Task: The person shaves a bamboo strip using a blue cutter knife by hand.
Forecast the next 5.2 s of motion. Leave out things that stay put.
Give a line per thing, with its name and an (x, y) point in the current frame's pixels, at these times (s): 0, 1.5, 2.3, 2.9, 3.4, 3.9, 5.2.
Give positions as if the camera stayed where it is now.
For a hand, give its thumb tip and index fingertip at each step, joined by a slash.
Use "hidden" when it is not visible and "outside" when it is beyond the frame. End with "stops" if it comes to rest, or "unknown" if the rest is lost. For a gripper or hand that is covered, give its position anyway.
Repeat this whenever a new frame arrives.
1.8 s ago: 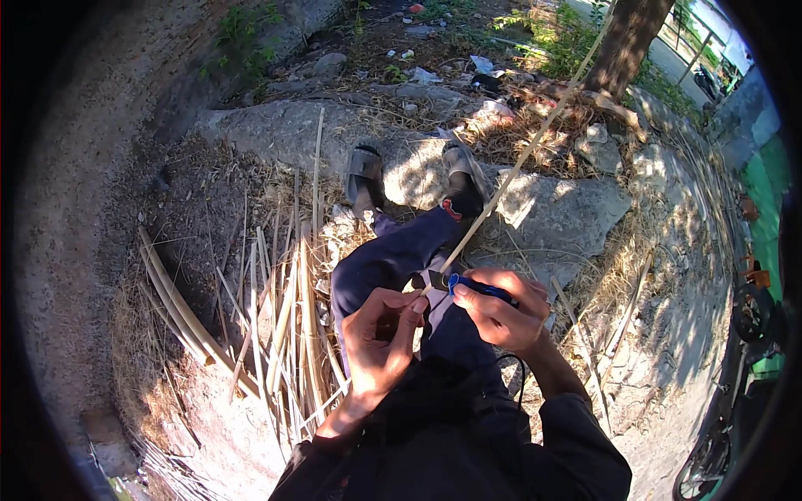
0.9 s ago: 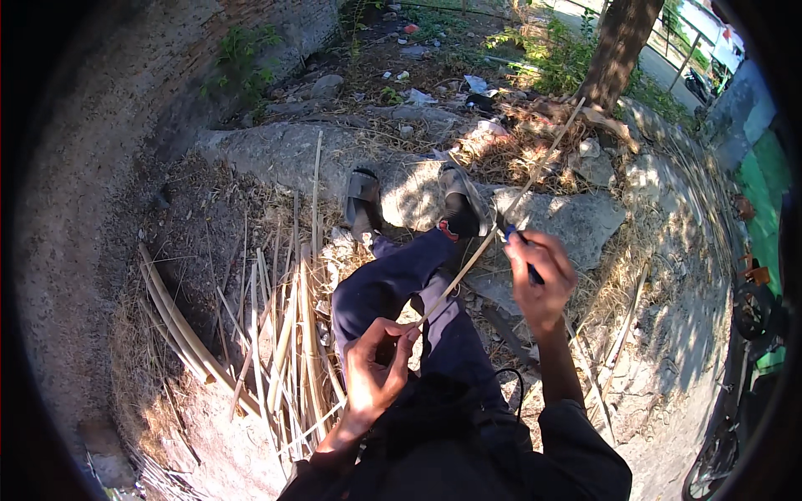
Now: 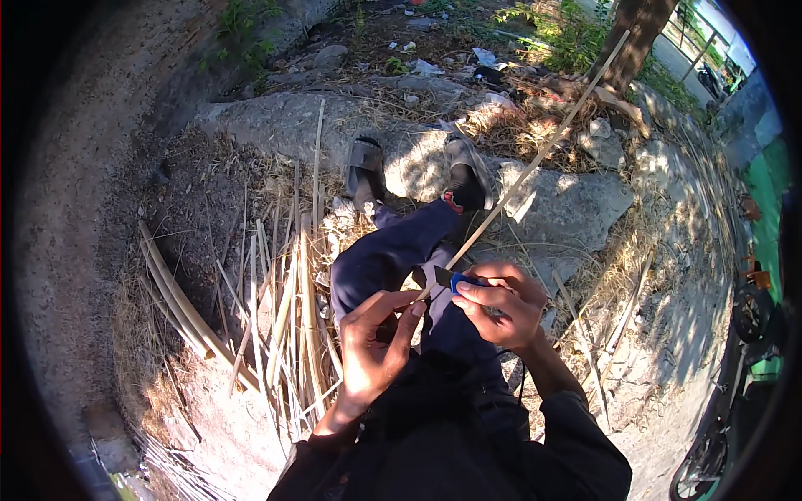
long thin bamboo strip: (470, 242) (458, 271) (462, 260) (477, 253) (466, 233) (473, 234) (469, 240)
blue cutter knife: (466, 282) (561, 195) (544, 218) (550, 229) (512, 254) (468, 288) (455, 285)
left hand: (416, 307)/(418, 297) (406, 325)/(410, 321) (413, 313)/(404, 302) (432, 296)/(432, 288) (421, 286)/(430, 284) (431, 294)/(438, 294) (424, 299)/(428, 290)
right hand: (457, 296)/(462, 288) (554, 197)/(558, 189) (517, 208)/(533, 194) (529, 212)/(542, 204) (511, 263)/(503, 232) (459, 298)/(466, 269) (455, 301)/(459, 285)

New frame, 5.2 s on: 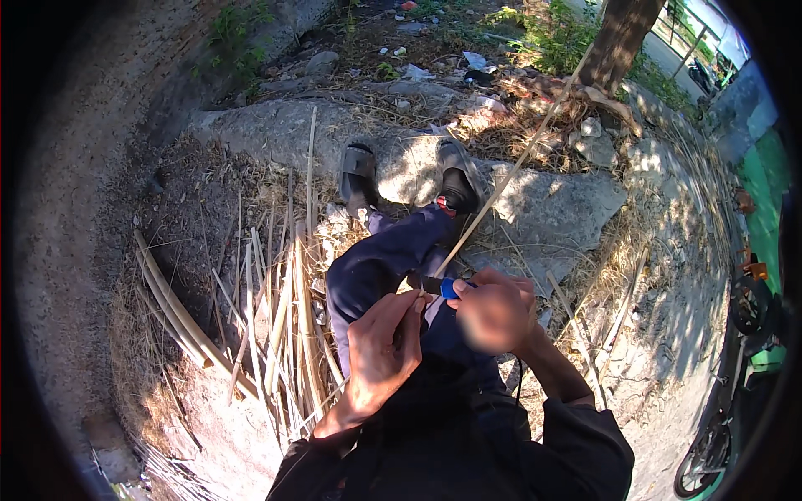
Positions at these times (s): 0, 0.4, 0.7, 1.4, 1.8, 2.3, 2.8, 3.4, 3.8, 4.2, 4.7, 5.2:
long thin bamboo strip: (461, 243) (461, 230) (446, 270) (462, 231) (507, 226) (507, 273) (528, 273) (533, 272) (525, 268) (520, 266) (502, 281) (509, 267)
blue cutter knife: (449, 288) (458, 266) (567, 177) (502, 252) (511, 261) (574, 253) (560, 274) (519, 310) (511, 307) (507, 305) (607, 234) (501, 305)
left hand: (419, 303)/(422, 293) (411, 302)/(416, 296) (393, 335)/(396, 330) (405, 306)/(423, 314) (425, 302)/(443, 296) (436, 320)/(450, 306) (490, 310)/(487, 298) (488, 312)/(492, 321) (484, 311)/(487, 315) (483, 310)/(483, 318) (467, 318)/(465, 328) (475, 314)/(480, 324)
right hand: (449, 304)/(452, 287) (461, 272)/(464, 256) (560, 183)/(563, 182) (487, 257)/(505, 238) (490, 268)/(513, 248) (545, 253)/(555, 231) (524, 274)/(524, 261) (502, 320)/(509, 281) (500, 318)/(511, 294) (498, 315)/(509, 296) (597, 236)/(594, 236) (493, 314)/(502, 293)

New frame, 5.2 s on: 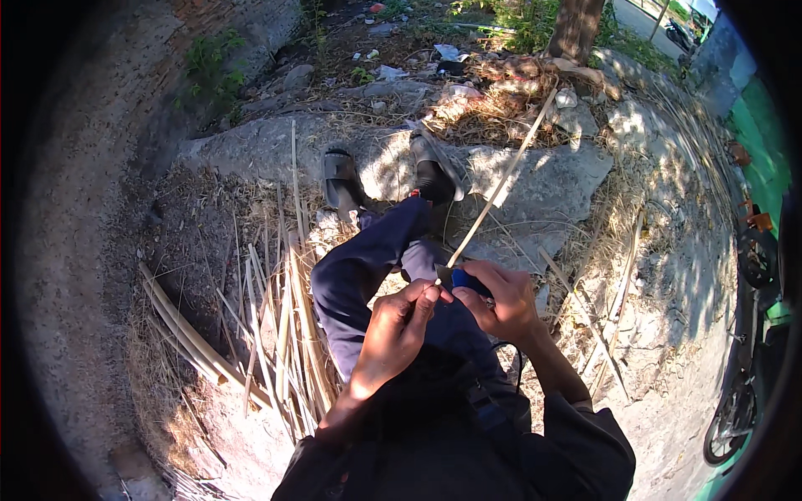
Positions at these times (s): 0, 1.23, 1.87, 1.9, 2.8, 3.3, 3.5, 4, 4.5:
long thin bamboo strip: (466, 240) (414, 239) (446, 231) (447, 231) (439, 219) (442, 219) (433, 229) (443, 230) (458, 233)
blue cutter knife: (464, 279) (583, 177) (449, 270) (449, 269) (445, 254) (446, 249) (490, 208) (470, 264) (459, 271)
left hand: (436, 291)/(446, 300) (392, 287)/(401, 304) (420, 284)/(429, 305) (419, 283)/(427, 303) (409, 275)/(413, 290) (416, 272)/(420, 286) (402, 279)/(408, 298) (417, 277)/(425, 292) (425, 293)/(430, 312)
right hand: (457, 289)/(464, 267) (571, 178)/(566, 174) (443, 285)/(449, 258) (443, 284)/(449, 256) (444, 265)/(448, 244) (438, 261)/(443, 238) (503, 206)/(508, 194) (469, 265)/(477, 245) (452, 282)/(458, 257)

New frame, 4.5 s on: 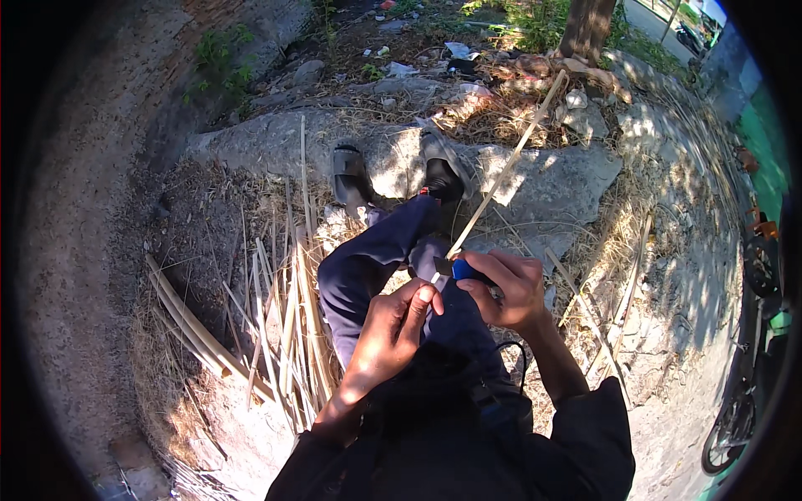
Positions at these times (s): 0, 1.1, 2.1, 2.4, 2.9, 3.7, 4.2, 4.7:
long thin bamboo strip: (466, 232) (434, 258) (466, 248) (467, 242) (419, 264) (462, 239) (460, 246) (460, 245)
blue cutter knife: (466, 271) (574, 178) (469, 278) (478, 263) (578, 206) (470, 277) (458, 285) (462, 278)
left hand: (431, 292)/(435, 310) (402, 310)/(408, 321) (424, 297)/(427, 292) (421, 304)/(423, 299) (383, 313)/(384, 314) (419, 295)/(426, 296) (419, 301)/(422, 291) (419, 302)/(417, 290)
right hand: (459, 281)/(465, 256) (567, 186)/(564, 180) (460, 287)/(469, 266) (481, 259)/(489, 240) (581, 197)/(576, 206) (459, 289)/(470, 264) (448, 295)/(454, 271) (454, 289)/(461, 265)

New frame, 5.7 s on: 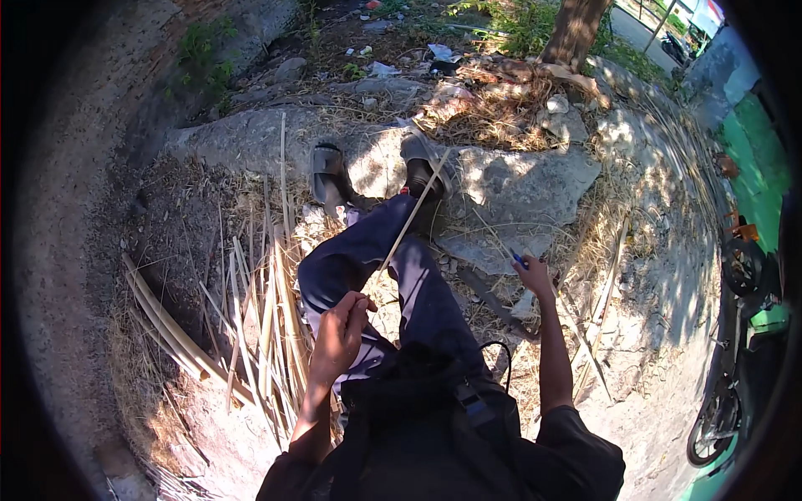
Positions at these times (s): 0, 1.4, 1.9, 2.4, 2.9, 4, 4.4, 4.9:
long thin bamboo strip: (390, 257) (449, 271) (450, 270) (449, 269) (447, 269) (450, 263) (451, 265) (451, 249)
blue cutter knife: (520, 261) (509, 240) (510, 239) (510, 237) (509, 237) (515, 236) (518, 234) (463, 284)
left hand: (366, 301)/(373, 307) (411, 315)/(419, 316) (411, 314)/(420, 315) (411, 316)/(420, 313) (410, 313)/(414, 309) (417, 300)/(410, 299) (417, 296)/(411, 295) (415, 293)/(410, 298)
right hand: (514, 263)/(521, 262) (476, 249)/(481, 228) (476, 247)/(477, 230) (477, 245)/(474, 231) (479, 244)/(475, 226) (487, 240)/(483, 216) (489, 236)/(486, 213) (458, 289)/(458, 262)

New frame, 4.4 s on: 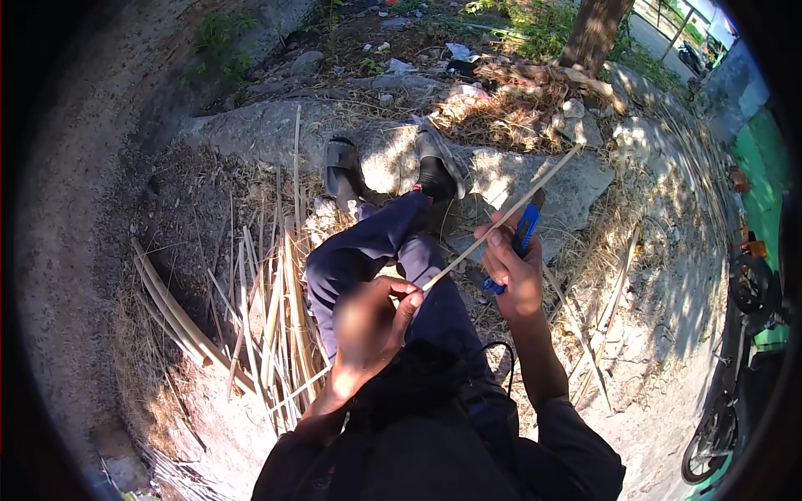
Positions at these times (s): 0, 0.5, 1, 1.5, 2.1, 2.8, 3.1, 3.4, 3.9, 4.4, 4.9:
long thin bamboo strip: (454, 264) (454, 248) (459, 238) (449, 237) (449, 285) (449, 264) (453, 259) (455, 252) (448, 267) (417, 270) (432, 264)
blue cutter knife: (523, 235) (465, 284) (448, 287) (441, 286) (533, 217) (565, 215) (481, 268) (456, 289) (492, 244) (560, 222) (553, 212)
left hand: (418, 294)/(412, 293) (417, 292)/(412, 296) (415, 294)/(410, 301) (407, 296)/(401, 305) (415, 316)/(408, 324) (409, 302)/(404, 306) (416, 298)/(408, 305) (419, 299)/(412, 305) (409, 312)/(406, 321) (384, 312)/(379, 316) (394, 306)/(388, 310)
right hand: (493, 236)/(490, 213) (460, 289)/(460, 261) (438, 298)/(440, 268) (436, 295)/(439, 268) (523, 218)/(531, 203) (566, 215)/(552, 216) (469, 275)/(481, 257) (444, 299)/(456, 281) (475, 254)/(484, 242) (553, 216)/(555, 222) (526, 205)/(532, 194)

